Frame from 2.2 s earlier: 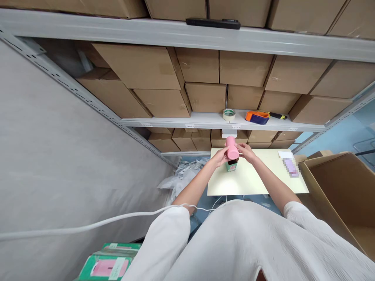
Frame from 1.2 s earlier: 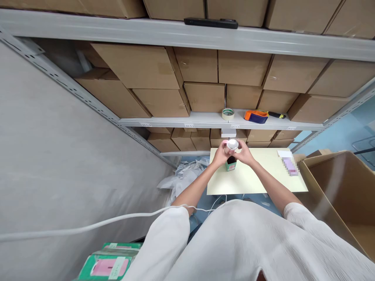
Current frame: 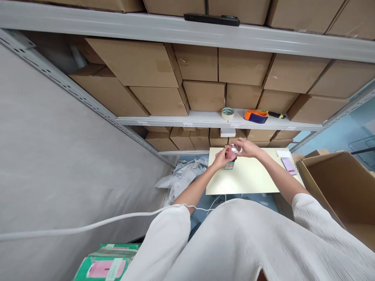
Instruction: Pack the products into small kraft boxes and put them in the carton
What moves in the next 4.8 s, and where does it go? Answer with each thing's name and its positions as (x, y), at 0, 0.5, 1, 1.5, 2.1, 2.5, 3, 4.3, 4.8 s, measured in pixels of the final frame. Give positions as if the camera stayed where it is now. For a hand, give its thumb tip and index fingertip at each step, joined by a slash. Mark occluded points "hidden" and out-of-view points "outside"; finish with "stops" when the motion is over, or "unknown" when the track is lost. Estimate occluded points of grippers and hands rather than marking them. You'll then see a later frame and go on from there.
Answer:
pink bottle: (232, 152) (231, 154) (230, 159) (231, 160) (232, 161) hidden hidden hidden hidden
green and white product box: (229, 164) (228, 164) (230, 165) (230, 165) (231, 164) (232, 164) (232, 164) (231, 164) (221, 156)
left hand: (231, 161)/(230, 148) (224, 159)/(227, 155) (225, 160)/(228, 156) (226, 159)/(229, 158) (225, 159)/(225, 156) (228, 163)/(227, 156) (229, 162)/(228, 156) (229, 165)/(229, 158) (218, 157)/(218, 149)
right hand: (236, 155)/(231, 145) (233, 156)/(230, 147) (232, 164)/(228, 156) (232, 164)/(229, 155) (239, 157)/(239, 153) (236, 160)/(235, 154) (236, 163)/(234, 158) (234, 166)/(233, 160) (223, 157)/(222, 152)

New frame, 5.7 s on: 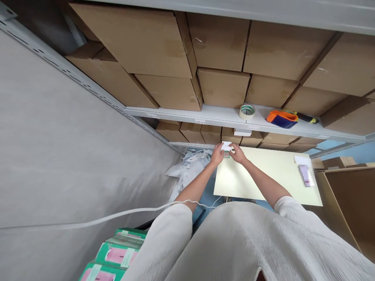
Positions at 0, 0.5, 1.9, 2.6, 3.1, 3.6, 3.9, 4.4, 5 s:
orange and blue tape dispenser: (282, 119) (282, 119) (294, 178) (294, 177) stops
left hand: (224, 150)/(224, 143) (236, 160)/(238, 154) (270, 186)/(274, 182) (276, 190)/(279, 186) (270, 204)/(271, 198) (252, 255)/(252, 246) outside outside outside
right hand: (230, 152)/(228, 146) (272, 142)/(268, 138) (295, 186)/(296, 184) (294, 184)/(294, 181) (288, 184)/(286, 182) (263, 226)/(261, 223) (251, 257)/(250, 255) outside outside

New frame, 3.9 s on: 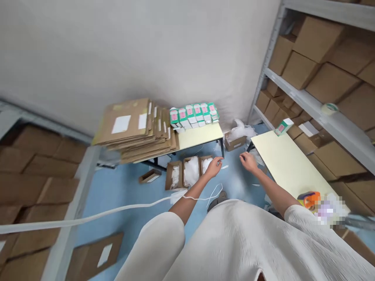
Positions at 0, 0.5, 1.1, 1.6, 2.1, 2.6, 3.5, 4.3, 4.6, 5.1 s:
small kraft box with white labels: (122, 122) (122, 122) (122, 122) (122, 123) (122, 122) (121, 123) (121, 119) (219, 127) (253, 142) (280, 160)
left hand: (220, 163)/(224, 159) (190, 174)/(192, 169) (130, 161)/(134, 154) (115, 144)/(118, 135) (117, 142)/(118, 132) (115, 141)/(121, 136) (106, 135)/(116, 126) (210, 137)/(218, 136) (246, 150)/(253, 151) (269, 165)/(276, 169)
right hand: (241, 157)/(239, 158) (209, 160)/(209, 162) (149, 150)/(148, 150) (130, 142)/(128, 132) (128, 140)/(127, 130) (127, 140)/(126, 131) (123, 131)/(117, 125) (224, 143)/(221, 136) (258, 158)/(256, 152) (280, 177)/(280, 171)

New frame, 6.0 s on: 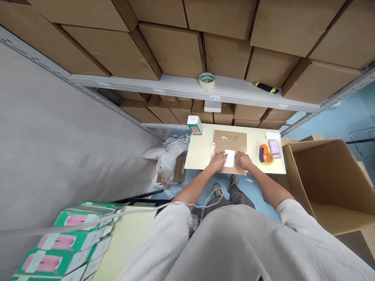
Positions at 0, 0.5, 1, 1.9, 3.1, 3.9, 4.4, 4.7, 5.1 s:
small kraft box with white labels: (229, 152) (228, 151) (228, 146) (230, 147) (228, 147) (230, 138) (232, 134) (234, 136) (233, 138)
left hand: (224, 161)/(228, 155) (227, 162)/(228, 153) (228, 155)/(227, 146) (222, 163)/(223, 153) (215, 149)/(213, 142) (212, 136)/(210, 132) (218, 138)/(214, 127) (222, 141)/(220, 137) (218, 136)/(214, 129)
right hand: (238, 160)/(236, 154) (236, 150)/(233, 144) (238, 151)/(237, 146) (237, 156)/(238, 147) (240, 147)/(247, 140) (248, 136)/(256, 131) unknown

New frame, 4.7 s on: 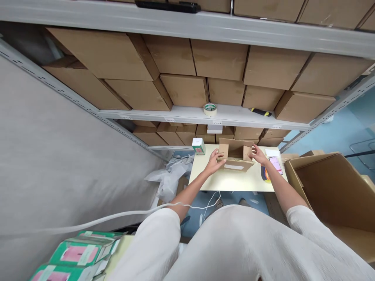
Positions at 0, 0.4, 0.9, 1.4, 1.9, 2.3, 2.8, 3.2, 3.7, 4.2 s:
orange and blue tape dispenser: (265, 173) (265, 173) (265, 173) (265, 173) (265, 173) (265, 173) (265, 173) (267, 169) (264, 166) (244, 150)
small kraft box with white labels: (236, 155) (235, 157) (236, 157) (236, 158) (230, 162) stops
left hand: (225, 160)/(223, 156) (221, 155)/(217, 149) (222, 155)/(222, 147) (223, 156)/(222, 149) (220, 161)/(219, 153) (221, 162)/(221, 156) (234, 167)/(238, 161) stops
right hand: (248, 154)/(250, 143) (252, 151)/(249, 148) (249, 154)/(248, 151) (249, 156)/(249, 152) (245, 160)/(244, 156) (245, 160)/(243, 156) (257, 165)/(257, 163) (260, 172)/(263, 172) (264, 169)/(265, 170) (251, 151)/(248, 151)

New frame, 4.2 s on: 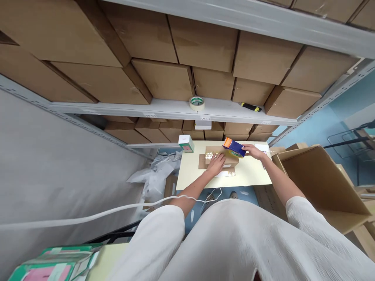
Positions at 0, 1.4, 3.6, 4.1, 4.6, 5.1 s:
orange and blue tape dispenser: (234, 148) (233, 152) (222, 151) stops
right hand: (241, 149)/(238, 148) (241, 158)/(238, 150) (233, 154)/(233, 149) stops

